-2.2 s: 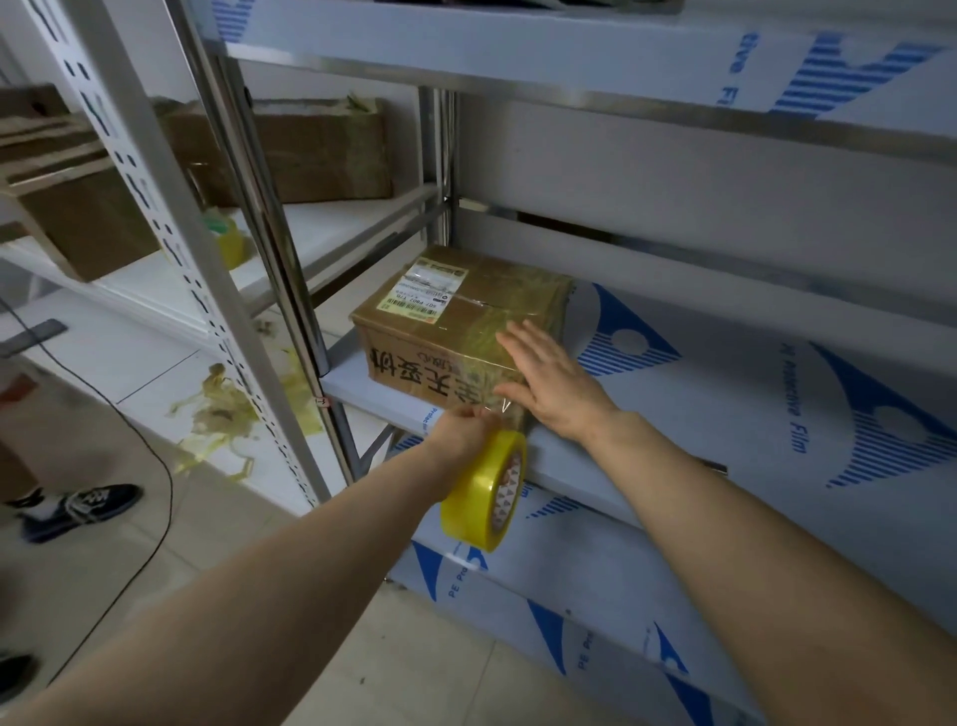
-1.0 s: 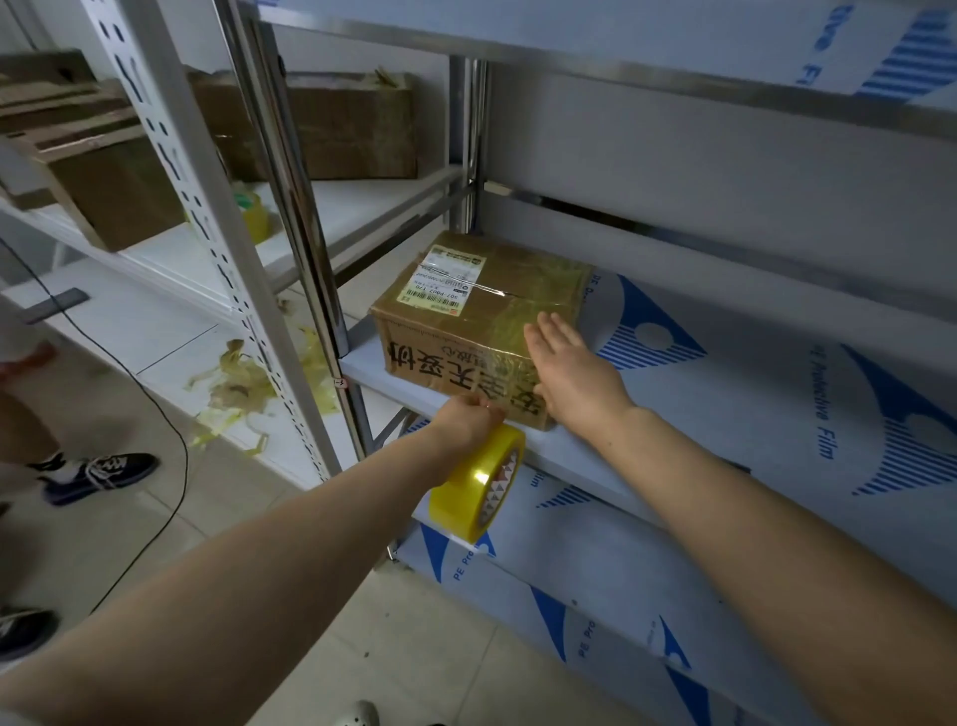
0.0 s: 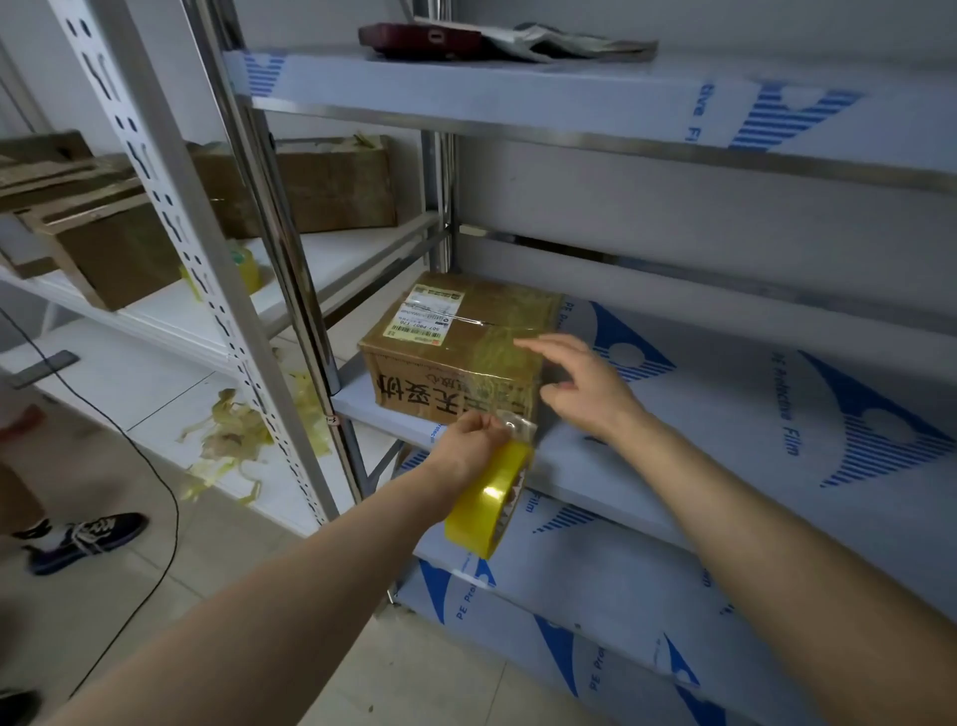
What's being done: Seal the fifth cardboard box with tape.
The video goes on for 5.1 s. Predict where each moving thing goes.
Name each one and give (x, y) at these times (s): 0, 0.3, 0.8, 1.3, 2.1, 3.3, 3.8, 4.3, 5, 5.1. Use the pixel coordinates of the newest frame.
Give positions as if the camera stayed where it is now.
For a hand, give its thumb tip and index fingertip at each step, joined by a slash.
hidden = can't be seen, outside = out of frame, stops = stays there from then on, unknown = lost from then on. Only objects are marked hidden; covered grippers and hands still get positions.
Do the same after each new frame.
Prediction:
cardboard box with black Chinese lettering: (461, 347) (461, 347) (461, 347) (461, 347) (461, 347) (466, 349) (460, 345) (465, 345) (679, 335) (793, 382)
yellow tape roll: (489, 495) (521, 498) (539, 498) (544, 508) (635, 417) (683, 397) stops
left hand: (504, 432)/(506, 435) (544, 442)/(543, 445) (557, 432)/(566, 445) (574, 453)/(571, 407) (634, 355)/(645, 360) (409, 305)/(393, 298) (429, 295)/(419, 316) (426, 283)/(423, 311) (576, 251)/(596, 290) (684, 269)/(721, 332)
right hand: (540, 390)/(511, 337) (553, 435)/(571, 422) (570, 446)/(572, 427) (584, 442)/(582, 446) (630, 468)/(635, 435) (512, 321)/(548, 305) (520, 307)/(555, 299) (537, 285)/(564, 296) (773, 370)/(757, 369) (911, 426)/(873, 420)

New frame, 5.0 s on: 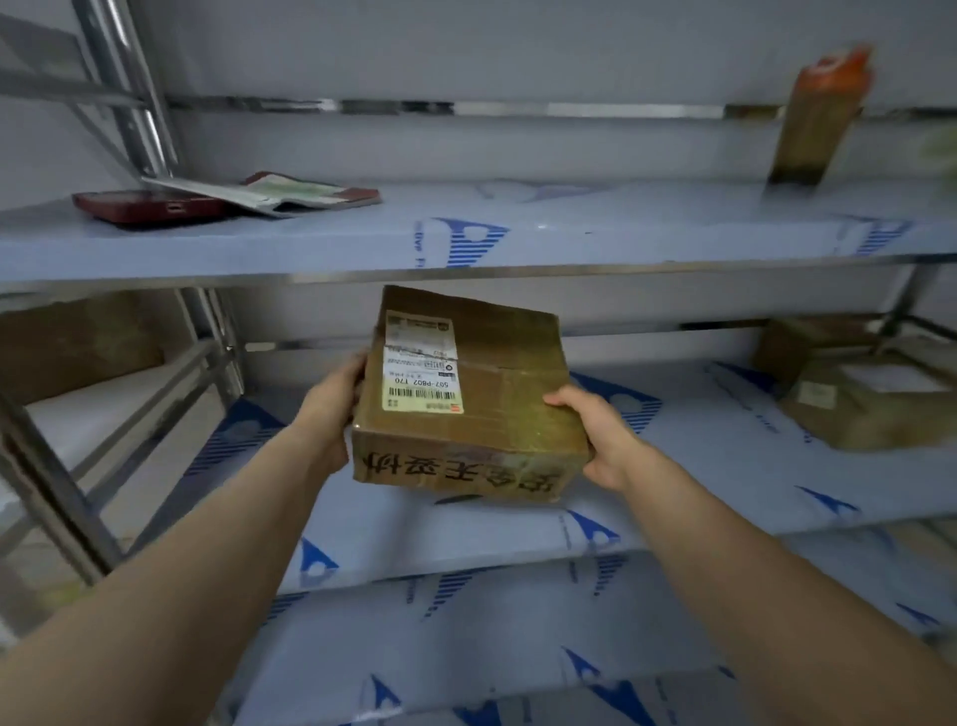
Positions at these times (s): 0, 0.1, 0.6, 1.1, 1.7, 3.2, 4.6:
cardboard box with black Chinese lettering: (470, 397) (542, 405) (726, 395) (711, 363) (727, 372) (676, 376) (721, 370)
small cardboard box with white label: (867, 401) (867, 401) (867, 401) (867, 401) outside outside outside
left hand: (368, 353)/(397, 380) (455, 348)/(496, 385) (718, 350)/(699, 385) (704, 325)/(681, 345) (712, 336)/(717, 350) (672, 329)/(683, 332) (847, 397)/(853, 415)
right hand: (539, 399)/(531, 401) (621, 409)/(605, 411) (847, 412)/(840, 419) (820, 391)/(812, 389) (858, 408)/(855, 369) (923, 442)/(897, 405) (901, 434)/(882, 398)

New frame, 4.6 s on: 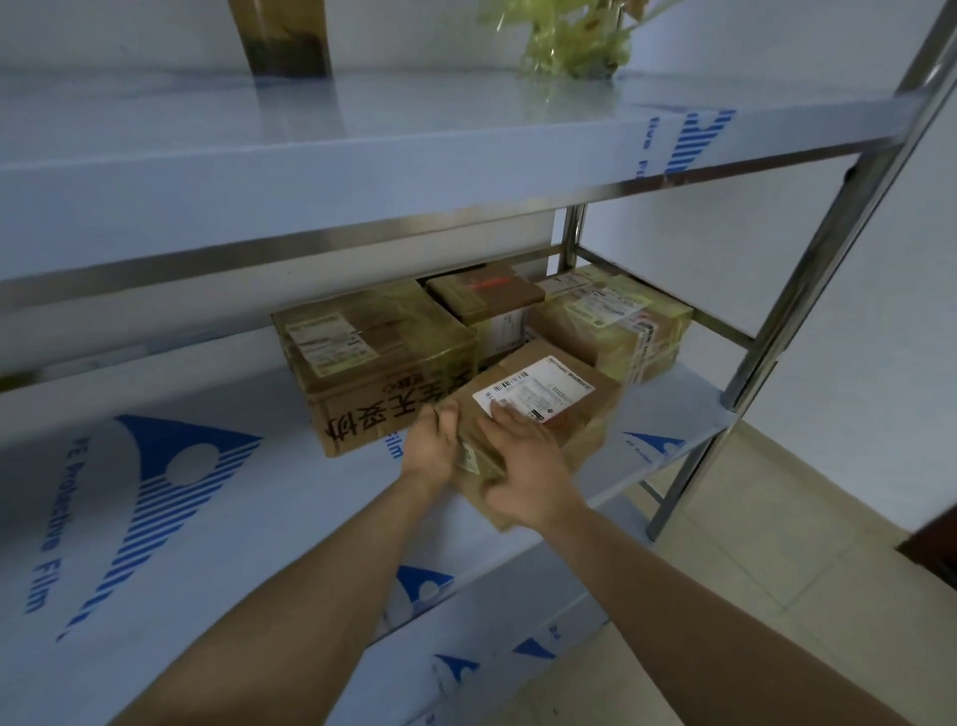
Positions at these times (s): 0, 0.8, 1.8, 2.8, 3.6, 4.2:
small cardboard box with white label: (534, 422) (512, 394) hidden hidden (524, 391) (524, 391)
left hand: (444, 403)/(451, 428) (438, 382)/(441, 399) outside outside outside outside
right hand: (470, 469)/(468, 405) (465, 441)/(489, 376) outside outside outside outside

